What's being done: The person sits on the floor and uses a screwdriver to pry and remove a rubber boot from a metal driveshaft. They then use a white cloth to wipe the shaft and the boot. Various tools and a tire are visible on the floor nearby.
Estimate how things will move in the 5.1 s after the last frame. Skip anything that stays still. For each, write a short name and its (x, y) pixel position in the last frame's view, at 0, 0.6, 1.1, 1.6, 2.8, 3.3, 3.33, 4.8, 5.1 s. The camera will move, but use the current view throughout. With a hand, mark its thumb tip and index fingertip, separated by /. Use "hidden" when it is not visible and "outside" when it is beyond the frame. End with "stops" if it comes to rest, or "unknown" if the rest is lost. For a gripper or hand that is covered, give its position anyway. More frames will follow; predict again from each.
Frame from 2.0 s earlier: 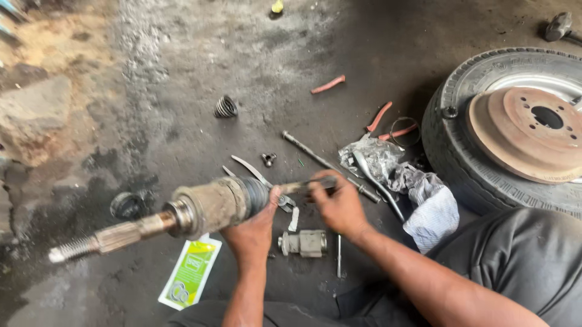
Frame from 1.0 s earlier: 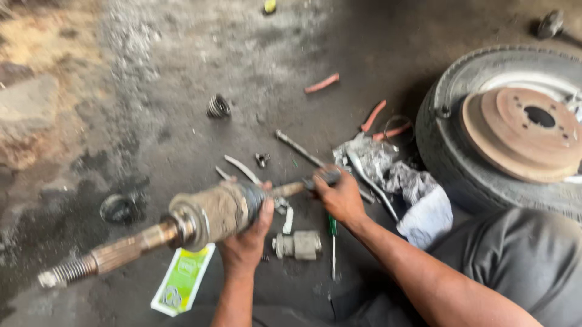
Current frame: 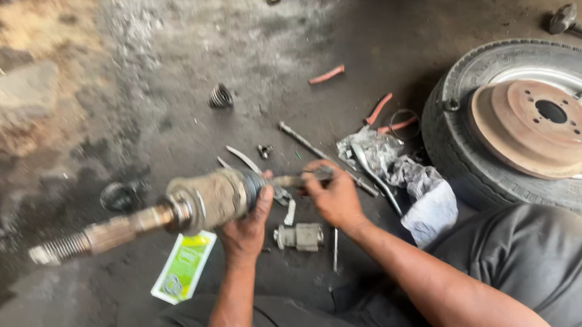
metal driveshaft with CV joint and rubber boot: (207, 199) (217, 198) (222, 216) (227, 219) (218, 225) (216, 221) (216, 219) (223, 222) (223, 229)
small folded white and grey cloth strip: (317, 174) (315, 165) (335, 174) (323, 173) (321, 177) (322, 179) (327, 181) (329, 178) (330, 176)
left hand: (266, 192)/(251, 177) (274, 195)/(249, 168) (281, 210)/(260, 176) (284, 223)/(261, 183) (276, 217)/(249, 182) (275, 211)/(257, 185) (275, 211)/(257, 184) (283, 221)/(261, 182) (280, 228)/(260, 186)
right hand: (306, 177)/(306, 175) (307, 168)/(307, 168) (320, 169)/(321, 176) (315, 175)/(318, 175) (312, 177)/(309, 177) (310, 177)/(306, 184) (310, 178)/(306, 183) (315, 175)/(318, 185) (315, 175)/(314, 184)

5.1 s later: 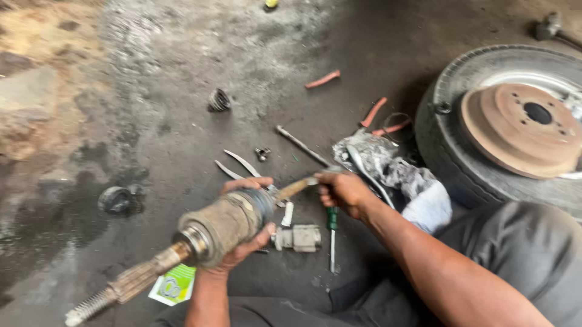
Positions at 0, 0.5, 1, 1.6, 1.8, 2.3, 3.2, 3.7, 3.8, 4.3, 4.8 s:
metal driveshaft with CV joint and rubber boot: (221, 225) (218, 212) (212, 210) (210, 208) (210, 206) (211, 206) (222, 203) (214, 203) (212, 211) (208, 206) (216, 201)
small folded white and grey cloth strip: (327, 174) (304, 174) (309, 169) (305, 171) (300, 177) (320, 175) (319, 172) (316, 168) (323, 173) (320, 173) (306, 174)
left hand: (277, 225)/(258, 183) (269, 224)/(252, 183) (273, 222)/(253, 179) (280, 215)/(252, 183) (272, 203)/(242, 173) (276, 198)/(248, 174) (275, 205)/(244, 170) (275, 211)/(250, 184) (273, 204)/(237, 173) (264, 203)/(229, 170) (266, 205)/(222, 170)
right hand: (312, 173)/(311, 181) (300, 180)/(302, 192) (305, 170)/(302, 182) (301, 173)/(297, 180) (297, 182)/(291, 185) (312, 172)/(304, 179) (315, 172)/(308, 179) (308, 167)/(307, 179) (314, 169)/(309, 179) (310, 167)/(304, 180) (303, 179)/(297, 192)

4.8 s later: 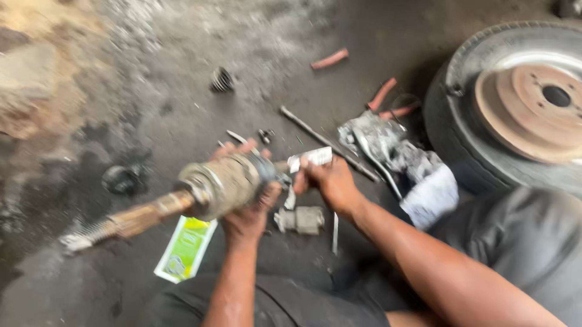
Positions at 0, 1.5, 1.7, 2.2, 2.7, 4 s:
metal driveshaft with CV joint and rubber boot: (222, 183) (231, 191) (228, 196) (221, 193) (216, 184) (199, 167)
small folded white and grey cloth strip: (311, 159) (315, 148) (320, 152) (333, 156) (324, 153) (317, 161)
left hand: (273, 188)/(227, 152) (272, 196)/(236, 156) (272, 196)/(237, 157) (262, 189)/(225, 155) (263, 194)/(224, 152) (230, 178)/(210, 140)
right hand: (308, 163)/(302, 177) (313, 156)/(322, 141) (317, 154)/(328, 137) (320, 154)/(332, 145) (315, 151)/(327, 142) (312, 162)/(322, 149)

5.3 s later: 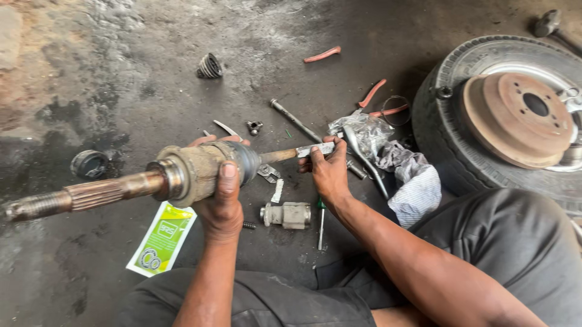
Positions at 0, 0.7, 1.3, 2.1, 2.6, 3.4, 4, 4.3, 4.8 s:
metal driveshaft with CV joint and rubber boot: (202, 170) (204, 171) (212, 179) (213, 181) (219, 184) (203, 172) (205, 164) (204, 161) (195, 169)
small folded white and grey cloth strip: (316, 150) (299, 147) (290, 145) (311, 148) (298, 143) (291, 146) (294, 144) (299, 139) (317, 151)
left hand: (230, 168)/(205, 136) (235, 173)/(211, 139) (246, 186)/(222, 144) (248, 190)/(230, 147) (258, 193)/(244, 147) (242, 184)/(222, 138) (242, 181)/(208, 132) (239, 175)/(187, 127) (241, 176)/(200, 138)
right hand: (311, 147)/(319, 138) (298, 150)/(308, 139) (290, 151)/(298, 137) (300, 142)/(306, 130) (297, 146)/(306, 128) (293, 152)/(301, 136) (293, 149)/(304, 135) (297, 145)/(307, 134) (308, 144)/(319, 135)

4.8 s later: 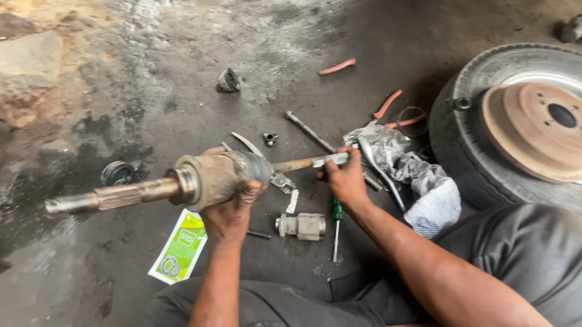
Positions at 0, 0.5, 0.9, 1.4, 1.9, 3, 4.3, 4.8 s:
metal driveshaft with CV joint and rubber boot: (212, 179) (217, 176) (207, 167) (221, 173) (225, 188) (208, 172) (229, 194) (216, 180)
small folded white and grey cloth strip: (331, 160) (301, 152) (308, 150) (304, 147) (328, 158) (301, 154) (313, 156) (304, 155)
left hand: (254, 185)/(217, 148) (255, 186)/(216, 146) (237, 183)/(212, 146) (259, 183)/(232, 153) (261, 191)/(226, 153) (245, 183)/(200, 144) (274, 187)/(230, 159) (255, 178)/(223, 157)
right hand: (322, 152)/(333, 144) (303, 158)/(313, 144) (307, 152)/(318, 140) (305, 152)/(315, 139) (316, 151)/(326, 139) (303, 156)/(314, 147) (312, 153)/(323, 144) (302, 160)/(314, 149)

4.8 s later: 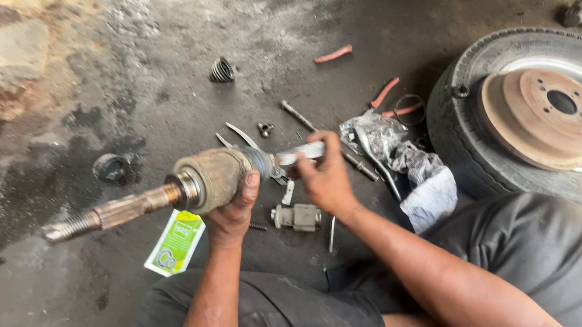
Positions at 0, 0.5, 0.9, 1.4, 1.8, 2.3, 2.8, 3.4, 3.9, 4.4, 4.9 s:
metal driveshaft with CV joint and rubber boot: (213, 178) (209, 183) (210, 167) (219, 175) (217, 179) (214, 183) (215, 188) (217, 179) (220, 166) (235, 187) (222, 191)
small folded white and grey cloth strip: (302, 153) (319, 156) (302, 152) (323, 156) (301, 152) (304, 153) (315, 160) (325, 156) (302, 148) (303, 151) (316, 158)
left hand: (252, 176)/(220, 155) (249, 179)/(205, 149) (240, 179)/(205, 140) (251, 177)/(226, 152) (263, 176)/(235, 160) (261, 182)/(218, 153) (256, 183)/(218, 151) (244, 190)/(191, 146) (260, 179)/(236, 157) (287, 192)/(239, 162) (267, 179)/(219, 155)
right hand: (301, 158)/(313, 147) (308, 151)/(319, 140) (301, 157)/(312, 147) (312, 151)/(323, 142) (302, 158)/(314, 147) (302, 156)/(313, 147) (303, 154)/(312, 145) (314, 148)/(325, 140) (304, 155)/(315, 145) (304, 156)/(316, 145) (310, 151)/(320, 142)

